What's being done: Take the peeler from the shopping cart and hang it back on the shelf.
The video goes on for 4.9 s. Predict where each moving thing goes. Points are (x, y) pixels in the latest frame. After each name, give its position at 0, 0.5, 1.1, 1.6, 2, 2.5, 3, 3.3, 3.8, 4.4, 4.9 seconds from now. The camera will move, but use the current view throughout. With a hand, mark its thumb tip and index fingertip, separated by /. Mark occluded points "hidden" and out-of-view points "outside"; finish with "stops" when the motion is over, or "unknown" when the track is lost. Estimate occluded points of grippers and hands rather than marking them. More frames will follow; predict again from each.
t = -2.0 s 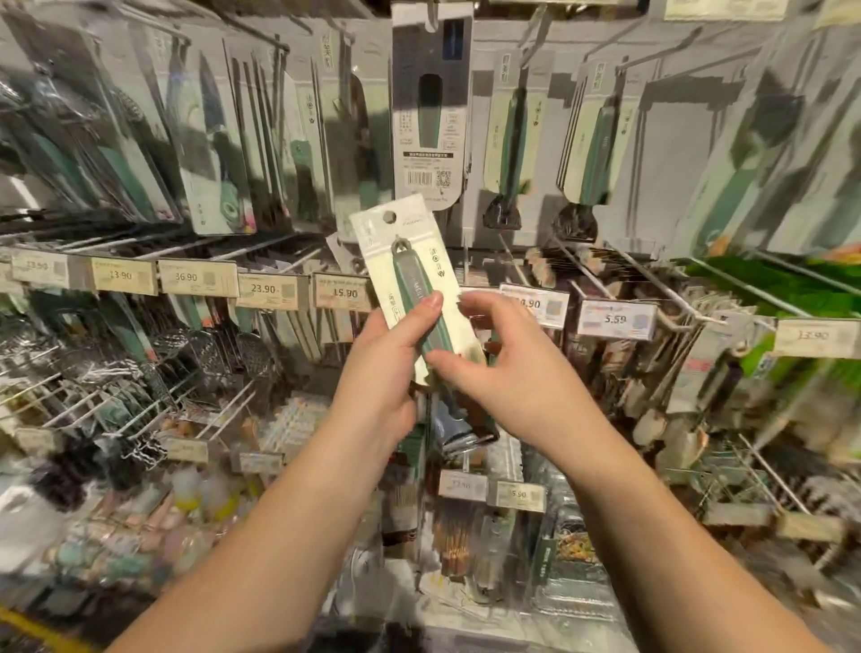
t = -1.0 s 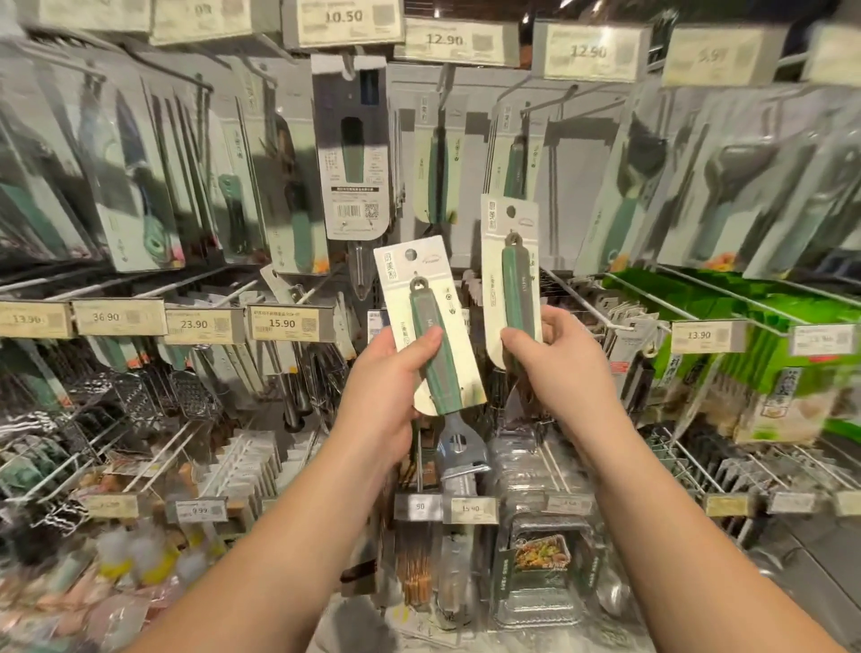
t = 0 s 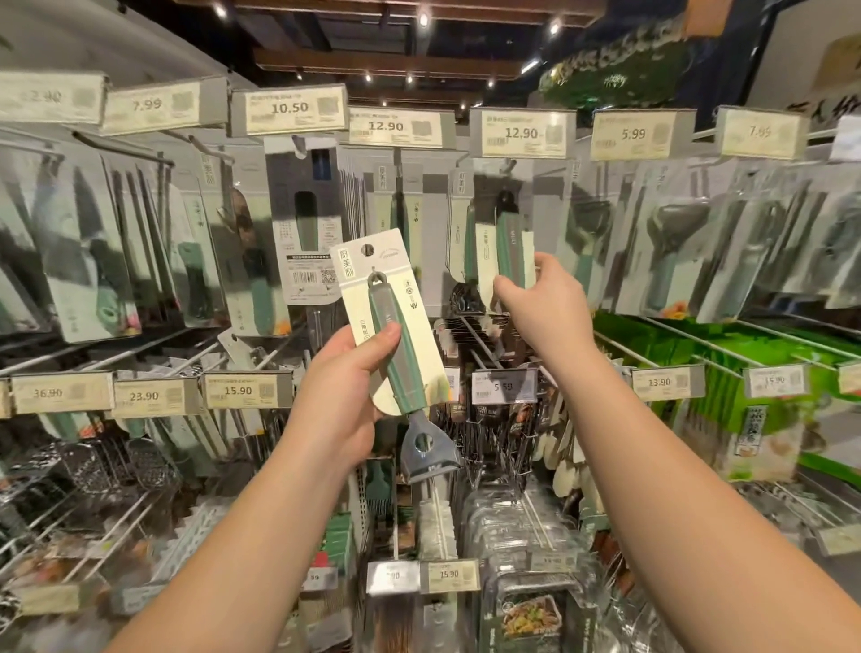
green-handled peeler on card: (509, 246) (483, 235) (474, 235) stops
green-handled peeler on card: (397, 350) (399, 358) (370, 363) (382, 363) (408, 333) (407, 258) (406, 250) (406, 236) (403, 230) (403, 241) (403, 241)
left hand: (401, 328)/(402, 316) (403, 335)/(404, 321) (372, 342)/(374, 325) (384, 348)/(386, 329) (419, 324)/(415, 305) (403, 249)/(371, 235) (410, 254)/(367, 239) (402, 246)/(393, 254) (388, 227)/(383, 258) (398, 264)/(391, 278) (107, 643)/(129, 644)
right hand: (502, 277)/(521, 260) (475, 268)/(501, 263) (477, 276)/(485, 260) (460, 300)/(456, 297) (432, 343)/(428, 352) (429, 258)/(428, 272) (426, 259)/(425, 274) (424, 255)/(423, 259) (418, 250)/(418, 254) (432, 284)/(438, 271) (245, 569)/(254, 530)

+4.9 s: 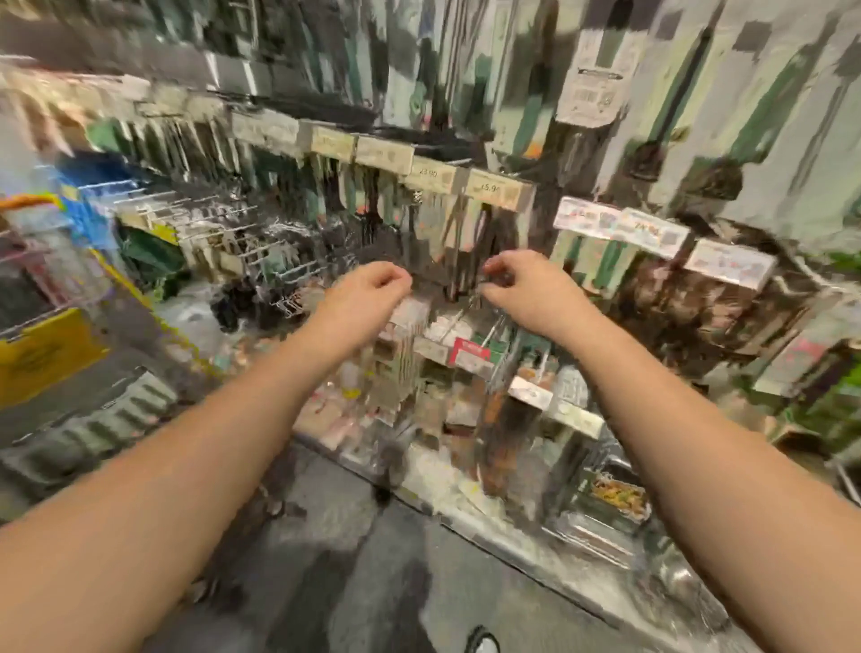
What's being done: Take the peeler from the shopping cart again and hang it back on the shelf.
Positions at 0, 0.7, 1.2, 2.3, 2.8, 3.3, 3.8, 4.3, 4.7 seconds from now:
green-handled peeler on card: hidden hidden hidden (151, 388) (137, 373) (134, 410) (119, 418) (131, 411) (135, 407)
left hand: (412, 278)/(417, 289) (82, 466)/(92, 476) (76, 424)/(84, 435) (124, 420)/(131, 425) (121, 426)/(125, 433) (129, 425)/(132, 433) (124, 419)/(136, 427) (127, 418)/(135, 426) (131, 419)/(123, 433)
right hand: (480, 285)/(484, 272) (175, 443)/(182, 445) (147, 402)/(156, 406) (144, 400)/(165, 398) (142, 388)/(140, 388) (135, 415)/(157, 403) (134, 414)/(152, 409) (128, 420)/(154, 415) (122, 411)/(157, 418)

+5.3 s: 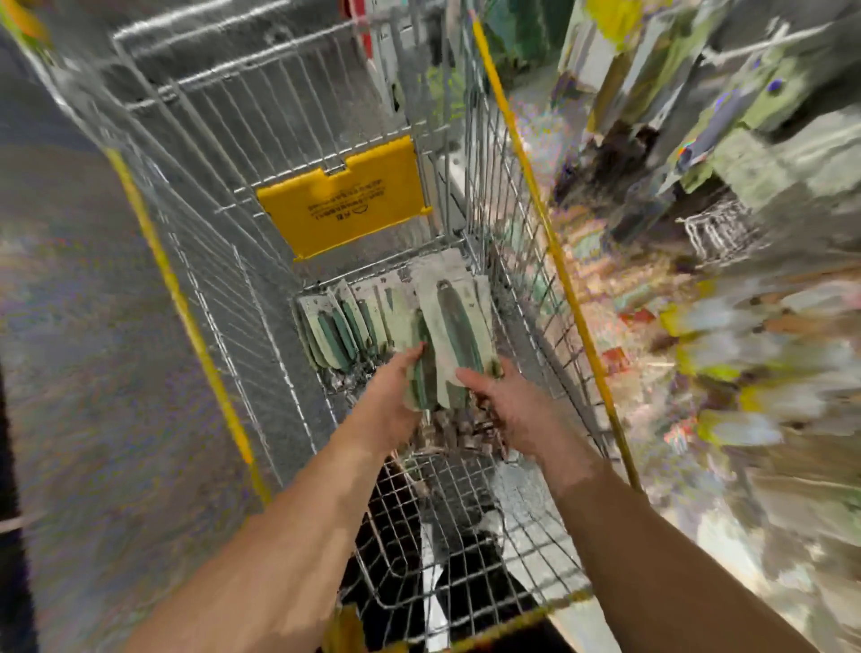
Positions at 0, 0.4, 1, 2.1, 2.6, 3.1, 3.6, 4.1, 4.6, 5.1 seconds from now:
green-handled peeler on card: (460, 334) (524, 439) outside hidden hidden hidden hidden hidden hidden hidden
green-handled peeler on card: (422, 361) (442, 458) outside hidden hidden hidden hidden hidden hidden hidden
left hand: (423, 351)/(448, 360) (483, 475)/(483, 453) outside unknown
right hand: (447, 363)/(467, 359) (514, 511)/(539, 394) outside unknown

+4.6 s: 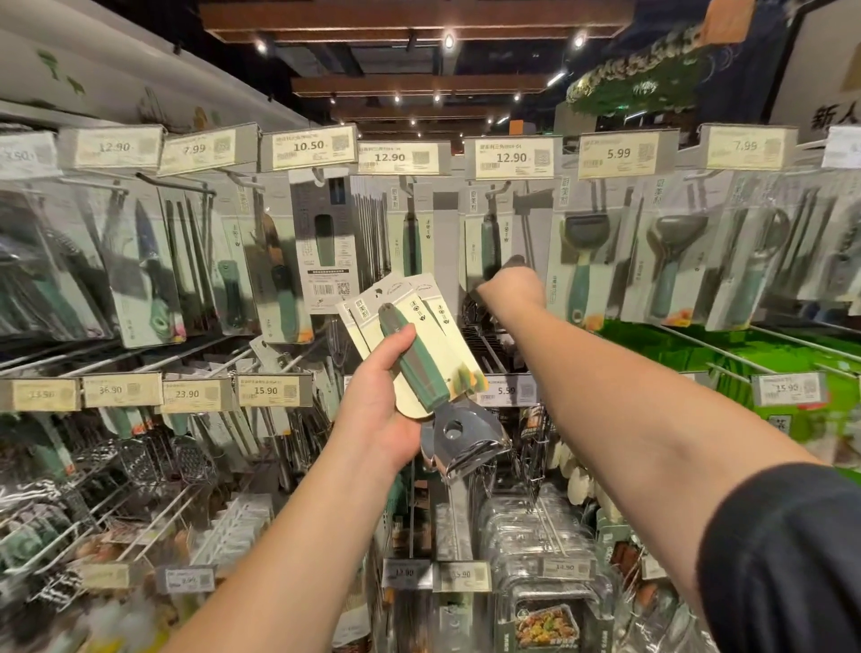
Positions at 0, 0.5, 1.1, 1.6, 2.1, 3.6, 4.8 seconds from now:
green-handled peeler on card: (416, 364) (395, 355) (424, 394) (445, 405) (453, 386) (415, 256) (414, 253)
green-handled peeler on card: hidden hidden hidden (405, 399) (419, 418) (326, 349) (324, 351)
green-handled peeler on card: hidden hidden hidden hidden (375, 409) (285, 341) (286, 341)
left hand: (425, 328)/(437, 332) (403, 322)/(418, 324) (431, 363)/(450, 359) (436, 382)/(457, 383) (427, 406)/(439, 402) (337, 329)/(353, 327) (336, 334)/(350, 327)
right hand: (482, 286)/(502, 290) (479, 282)/(519, 259) (437, 375)/(460, 337) (441, 429)/(438, 407) (447, 406)/(446, 380) (405, 275)/(434, 273) (410, 271)/(452, 260)

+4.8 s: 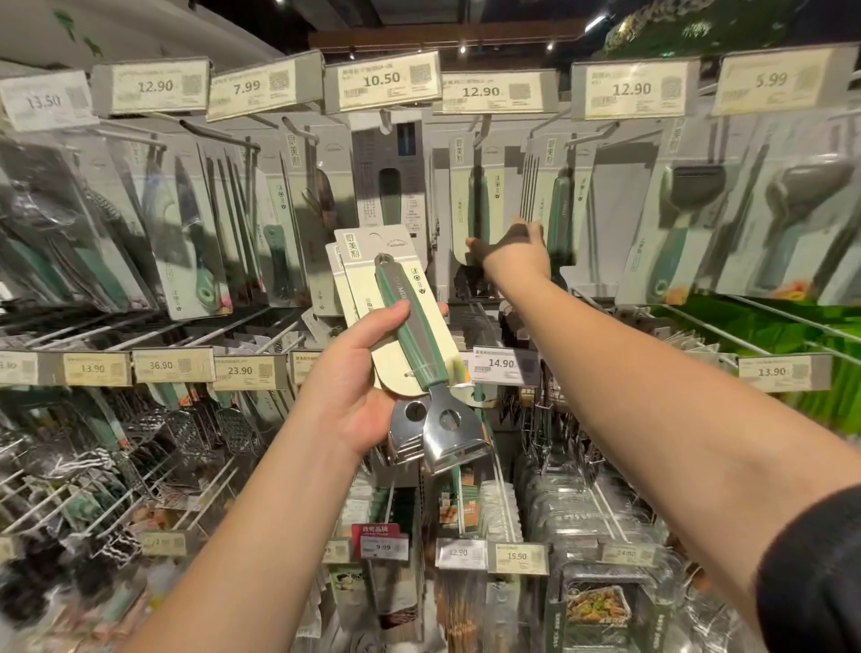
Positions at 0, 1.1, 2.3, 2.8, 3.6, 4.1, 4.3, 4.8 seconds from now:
green-handled peeler on card: (479, 215) (495, 208) (495, 208) (495, 208) (495, 208) (495, 208) hidden hidden
green-handled peeler on card: (412, 330) (557, 381) (591, 225) (566, 216) (579, 215) stops
green-handled peeler on card: (361, 316) (500, 375) (485, 342) (466, 338) (474, 342) (510, 308) (508, 279) (505, 234)
left hand: (417, 309)/(432, 301) (542, 366)/(538, 365) (494, 304)/(512, 304) (474, 301)/(496, 305) (483, 307)/(505, 310) (527, 283)/(532, 287) (524, 261)/(520, 268) (506, 226)/(470, 214)
right hand: (475, 236)/(519, 224) (537, 415)/(540, 387) (577, 257)/(615, 232) (558, 246)/(585, 239) (570, 303)/(570, 294) (510, 352)/(516, 339) (508, 322)/(513, 306) (505, 274)/(525, 258)

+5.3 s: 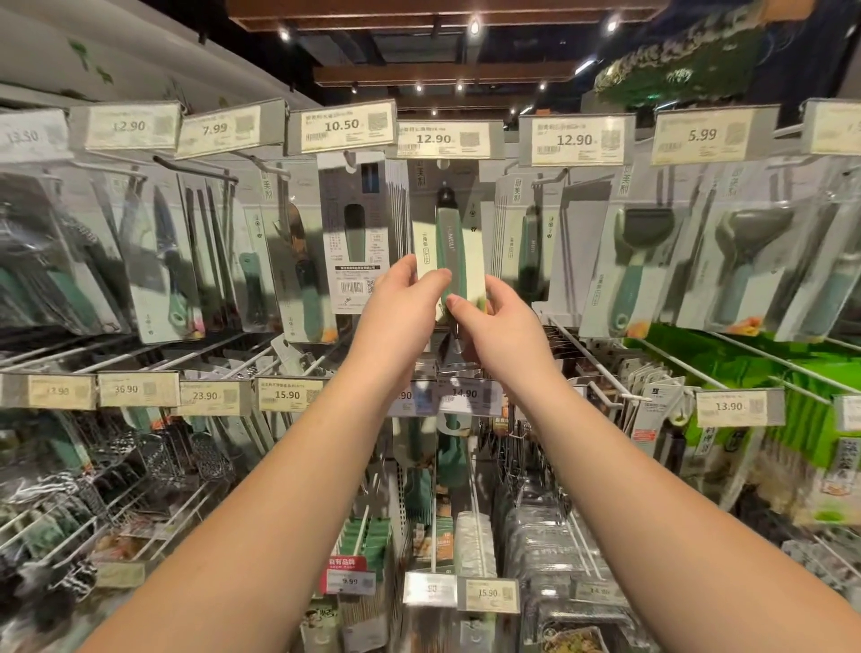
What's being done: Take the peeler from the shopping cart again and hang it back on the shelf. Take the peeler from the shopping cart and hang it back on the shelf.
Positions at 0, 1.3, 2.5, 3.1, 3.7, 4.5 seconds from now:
left hand: (456, 261)/(432, 246) (428, 242)/(448, 262) outside outside outside outside
right hand: (451, 293)/(464, 276) (446, 273)/(470, 273) outside/(186, 637) outside outside outside

